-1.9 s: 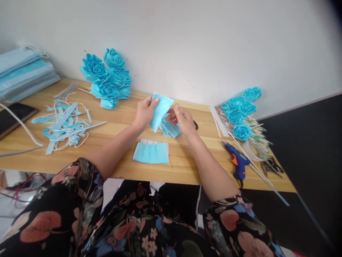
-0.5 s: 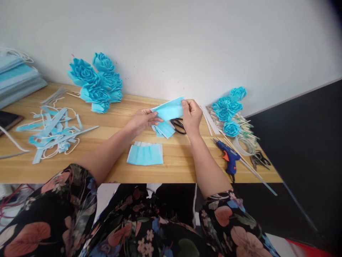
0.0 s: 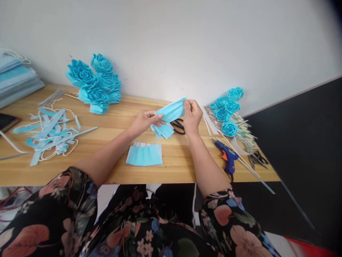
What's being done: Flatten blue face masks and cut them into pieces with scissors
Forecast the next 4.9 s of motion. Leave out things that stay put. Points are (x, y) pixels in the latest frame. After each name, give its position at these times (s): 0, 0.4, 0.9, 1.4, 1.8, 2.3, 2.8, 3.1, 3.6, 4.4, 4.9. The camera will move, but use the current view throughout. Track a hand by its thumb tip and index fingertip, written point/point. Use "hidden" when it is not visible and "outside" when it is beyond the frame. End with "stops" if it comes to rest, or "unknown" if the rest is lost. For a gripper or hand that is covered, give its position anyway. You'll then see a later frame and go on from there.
light blue face mask piece: (172, 111) (173, 112) (168, 111) (166, 109) (169, 112) (169, 113) (169, 113) (163, 119) (158, 124) (147, 110) (156, 123)
left hand: (166, 116)/(164, 120) (167, 117)/(162, 125) (161, 110)/(158, 115) (159, 109)/(156, 115) (160, 112)/(156, 118) (161, 112)/(157, 118) (160, 109)/(155, 116) (153, 102)/(155, 107) (163, 112)/(160, 116) (144, 97)/(143, 104) (159, 110)/(158, 111)
right hand: (187, 99)/(184, 108) (188, 100)/(183, 107) (182, 102)/(179, 107) (179, 103)/(175, 104) (184, 101)/(183, 112) (183, 102)/(181, 110) (183, 102)/(182, 111) (174, 105)/(173, 112) (162, 111)/(161, 108) (144, 125)/(152, 132) (162, 110)/(162, 117)

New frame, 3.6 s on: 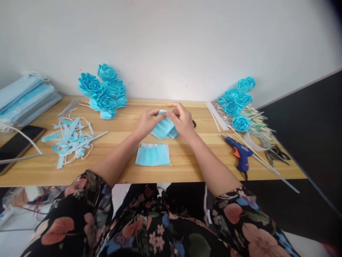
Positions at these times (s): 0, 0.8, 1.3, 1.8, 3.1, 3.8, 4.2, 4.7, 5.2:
light blue face mask piece: (163, 125) (152, 112) (161, 124) (162, 125) (173, 117) (168, 126) (164, 130) (161, 113) (153, 113)
left hand: (167, 113)/(165, 117) (147, 100)/(148, 106) (163, 112)/(162, 112) (166, 114)/(162, 119) (169, 118)/(162, 125) unknown
right hand: (166, 112)/(166, 109) (150, 127)/(158, 132) (166, 111)/(167, 118) (167, 111)/(169, 117) (186, 100)/(191, 112) (174, 107)/(178, 116) (165, 115)/(165, 111) (159, 119)/(163, 121) (150, 129)/(160, 133)

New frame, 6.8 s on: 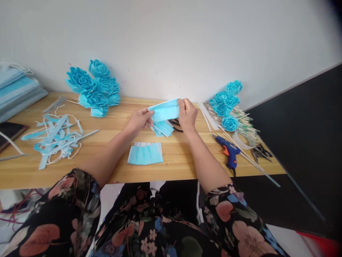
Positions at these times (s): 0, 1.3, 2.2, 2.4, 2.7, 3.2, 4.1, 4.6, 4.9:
light blue face mask piece: (165, 111) (156, 123) (167, 111) stops
right hand: (180, 98)/(181, 109) (164, 108)/(169, 117) (181, 97)/(185, 109) stops

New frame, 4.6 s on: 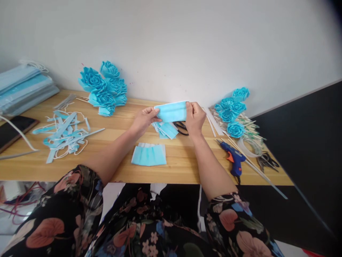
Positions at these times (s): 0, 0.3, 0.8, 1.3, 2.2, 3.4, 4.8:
light blue face mask piece: (173, 112) (172, 112) (171, 118) (170, 114) (161, 126) (172, 113) (172, 117)
left hand: (161, 109)/(157, 115) (161, 108)/(158, 114) (166, 115)/(163, 121) (160, 109)/(158, 115) (169, 120)/(165, 122) (161, 111)/(156, 113) (165, 117)/(161, 119)
right hand: (188, 101)/(189, 112) (189, 101)/(189, 113) (179, 104)/(181, 116) (186, 101)/(188, 114) (167, 112)/(167, 119) (187, 102)/(187, 112) (185, 104)/(184, 112)

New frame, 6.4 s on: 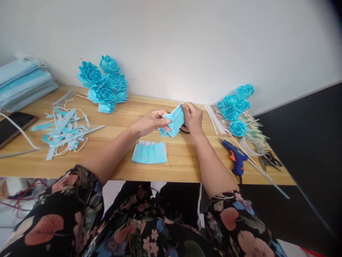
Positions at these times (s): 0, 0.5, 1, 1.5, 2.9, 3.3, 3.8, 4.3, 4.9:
light blue face mask piece: (175, 119) (173, 112) (173, 113) (174, 112) (173, 111) (173, 110) (174, 111) (174, 111) (174, 122)
left hand: (172, 121)/(167, 123) (166, 112)/(161, 114) (168, 112)/(166, 113) (166, 111)/(165, 114) (166, 110)/(162, 113) (165, 110)/(160, 112) (165, 111)/(162, 109) (164, 106)/(160, 113) (174, 114)/(171, 122)
right hand: (183, 103)/(182, 112) (189, 101)/(188, 111) (188, 101)/(188, 111) (189, 101)/(188, 110) (189, 100)/(190, 112) (190, 100)/(189, 110) (190, 100)/(188, 109) (190, 100)/(189, 111) (174, 106)/(174, 114)

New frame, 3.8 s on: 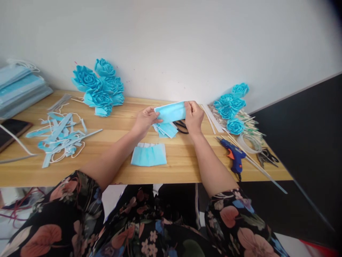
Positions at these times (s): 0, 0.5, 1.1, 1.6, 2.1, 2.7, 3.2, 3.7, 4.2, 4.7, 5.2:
light blue face mask piece: (172, 112) (171, 113) (172, 123) (169, 118) (165, 117) (163, 119) (162, 118) (166, 113) (166, 115) (164, 118) (162, 120)
left hand: (162, 113)/(159, 110) (161, 108)/(158, 115) (172, 116)/(169, 123) (163, 106)/(164, 116) (172, 118)/(166, 111) (169, 114)/(167, 115) (168, 115)/(167, 116) (165, 114)/(164, 115) (165, 113)/(165, 113) (170, 116)/(165, 117) (166, 110)/(162, 119)
right hand: (187, 101)/(185, 110) (187, 101)/(187, 111) (172, 108)/(171, 115) (176, 105)/(174, 112) (176, 105)/(173, 112) (171, 107)/(169, 112) (173, 106)/(170, 112) (177, 104)/(176, 113) (175, 106)/(174, 113) (169, 109)/(168, 114) (166, 109)/(165, 115)

